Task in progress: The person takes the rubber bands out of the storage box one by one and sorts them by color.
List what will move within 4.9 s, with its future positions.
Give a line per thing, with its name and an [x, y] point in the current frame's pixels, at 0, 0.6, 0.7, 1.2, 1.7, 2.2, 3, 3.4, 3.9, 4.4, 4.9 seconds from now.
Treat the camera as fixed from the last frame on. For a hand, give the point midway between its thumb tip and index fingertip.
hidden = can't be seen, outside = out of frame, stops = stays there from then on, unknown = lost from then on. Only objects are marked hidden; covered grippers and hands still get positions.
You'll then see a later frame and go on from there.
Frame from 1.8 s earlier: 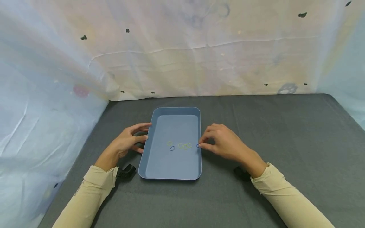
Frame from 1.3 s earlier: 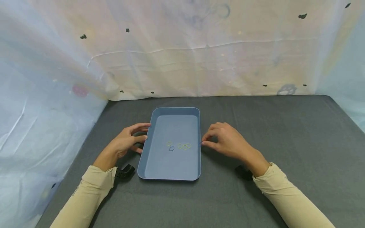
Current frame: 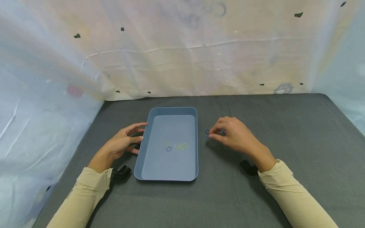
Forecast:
blue rubber band: [209, 136] [213, 133] [214, 132] [220, 129] [226, 128] [230, 128] [233, 131] [233, 131] [232, 131] hidden hidden
right hand: [207, 138] [212, 135] [213, 134] [220, 131] [226, 129] [231, 128] [232, 131] [233, 131] [231, 131] [226, 130] [221, 133]

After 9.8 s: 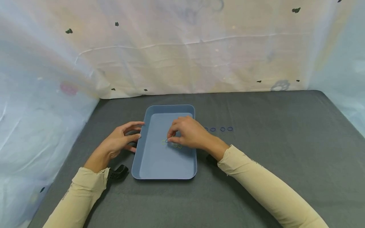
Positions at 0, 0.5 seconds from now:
blue rubber band: [168, 141] [175, 140]
right hand: [167, 142] [175, 142]

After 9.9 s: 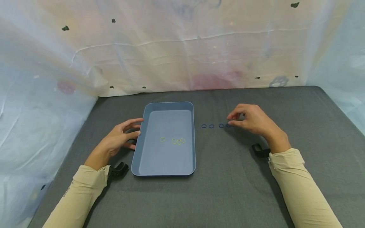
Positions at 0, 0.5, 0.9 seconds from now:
right hand: [227, 123] [224, 123] [220, 124]

